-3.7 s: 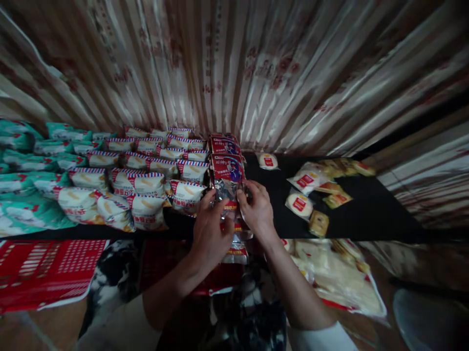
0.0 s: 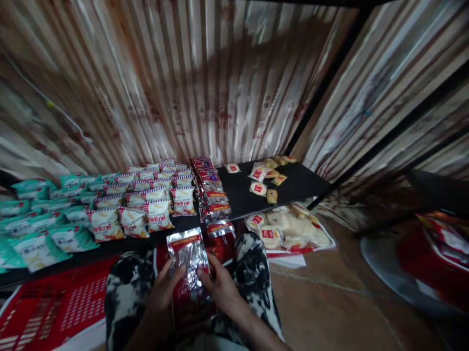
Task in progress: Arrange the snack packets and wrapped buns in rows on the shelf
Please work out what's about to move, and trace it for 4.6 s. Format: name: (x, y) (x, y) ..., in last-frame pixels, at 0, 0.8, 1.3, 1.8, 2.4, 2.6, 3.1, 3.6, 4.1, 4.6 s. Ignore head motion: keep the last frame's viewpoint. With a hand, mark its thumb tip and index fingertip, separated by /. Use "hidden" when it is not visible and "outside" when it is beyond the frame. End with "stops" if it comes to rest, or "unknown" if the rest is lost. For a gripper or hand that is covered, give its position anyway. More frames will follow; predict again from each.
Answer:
red and silver foil snack packet: (190, 273) (214, 245) (207, 252) (209, 280) (220, 277) (222, 277) (211, 279) (258, 197) (241, 182) (233, 181)
left hand: (185, 262)/(185, 253) (207, 232)/(208, 232) (194, 234)/(200, 231) (199, 260)/(203, 260) (207, 256)/(211, 258) (205, 269)/(214, 275) (208, 290)/(212, 294) unknown
right hand: (198, 268)/(198, 256) (221, 237)/(219, 234) (221, 236)/(226, 219) (235, 236)/(233, 225) (230, 263)/(219, 254) (231, 278)/(220, 274) (233, 282)/(225, 283) (268, 214)/(267, 219) (241, 188)/(245, 176) (226, 202)/(228, 189)

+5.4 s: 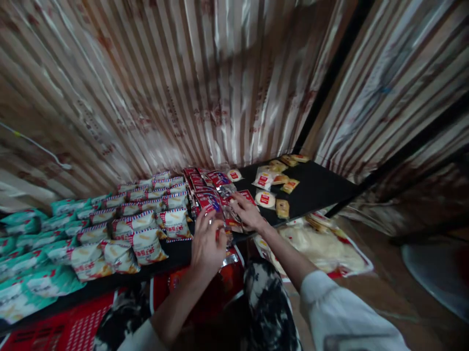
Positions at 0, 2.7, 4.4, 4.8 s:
red and silver foil snack packet: hidden (231, 213) (241, 200) (241, 200)
right hand: (232, 202)/(230, 195) (223, 220)/(226, 218) (213, 302)/(211, 291) (213, 306)/(212, 297)

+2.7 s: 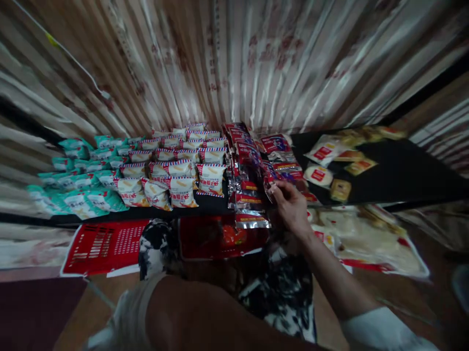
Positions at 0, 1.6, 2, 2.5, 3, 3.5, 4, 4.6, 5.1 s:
red and silver foil snack packet: (272, 181) (285, 170) (285, 170) (285, 170) (285, 170) (285, 170) (285, 170) (283, 174) (282, 176)
red and silver foil snack packet: hidden hidden hidden hidden (239, 130) (239, 129) (238, 135) (250, 137) (260, 138)
right hand: (270, 186)/(271, 184) (271, 265)/(264, 252) (273, 269)/(270, 259) (288, 196)/(289, 191) (265, 143)/(266, 141) (228, 135)/(225, 135) (228, 137)/(224, 136) unknown

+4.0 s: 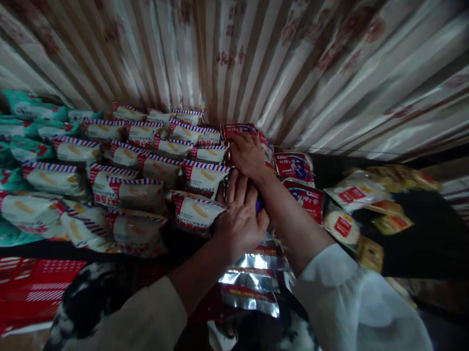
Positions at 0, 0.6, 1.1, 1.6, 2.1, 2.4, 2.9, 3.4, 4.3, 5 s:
red and silver foil snack packet: (304, 203) (299, 209) (295, 214) (309, 209) stops
red and silver foil snack packet: (248, 142) (266, 150) (283, 158) (283, 158) (280, 151) (286, 144) outside outside (308, 233) (243, 150)
left hand: (263, 211)/(255, 182) (258, 212)/(253, 186) (258, 213)/(253, 187) (260, 211)/(258, 187) (291, 260)/(308, 250) (285, 260)/(305, 254) unknown

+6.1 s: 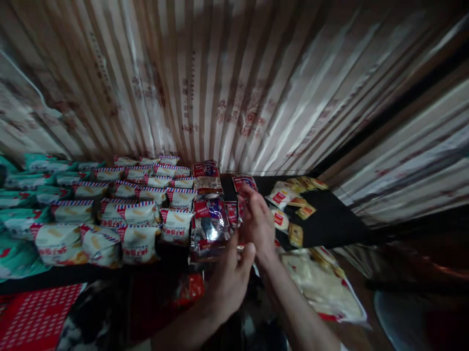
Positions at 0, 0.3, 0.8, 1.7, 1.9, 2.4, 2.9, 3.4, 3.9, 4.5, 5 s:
red and silver foil snack packet: (255, 211) (255, 211) (252, 218) (257, 225) (271, 233) (259, 224) stops
red and silver foil snack packet: (232, 214) (232, 214) (232, 214) (232, 214) (232, 214) (234, 231) (223, 252) (228, 262) (226, 237) (214, 185) (207, 186)
left hand: (249, 243)/(246, 231) (293, 312)/(283, 310) outside outside (271, 341)/(262, 336) (256, 337)/(246, 287) (227, 294)/(229, 283) (223, 278)/(225, 269) (225, 258)/(216, 247) (225, 244)/(226, 218) (220, 240)/(221, 219)
right hand: (253, 195)/(243, 186) (284, 249)/(270, 238) (273, 247)/(270, 236) (278, 236)/(277, 225) (293, 258)/(289, 239) outside/(231, 323) (288, 318)/(267, 278) (259, 293)/(250, 284) (242, 253)/(240, 236) (218, 192)/(227, 177) (213, 193)/(216, 182)

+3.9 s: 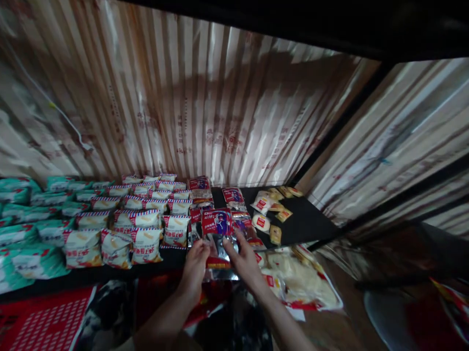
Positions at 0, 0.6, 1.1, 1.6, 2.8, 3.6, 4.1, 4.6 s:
red and silver foil snack packet: (244, 226) (244, 226) (244, 226) (244, 226) (244, 233) (269, 235) (214, 263) (201, 297)
red and silver foil snack packet: (218, 239) (207, 197) (202, 198) stops
left hand: (213, 242)/(208, 239) (214, 237)/(215, 218) (211, 235)/(211, 219) (209, 235)/(213, 224) (255, 303)/(264, 309) (259, 280)/(263, 277) (217, 280)/(218, 272) (199, 305)/(201, 291)
right hand: (225, 238)/(225, 229) (209, 200)/(216, 188) (205, 201)/(207, 193) (208, 204)/(209, 198) (253, 254)/(248, 240) (296, 270)/(288, 253) (230, 337)/(220, 309) (223, 312)/(220, 290)

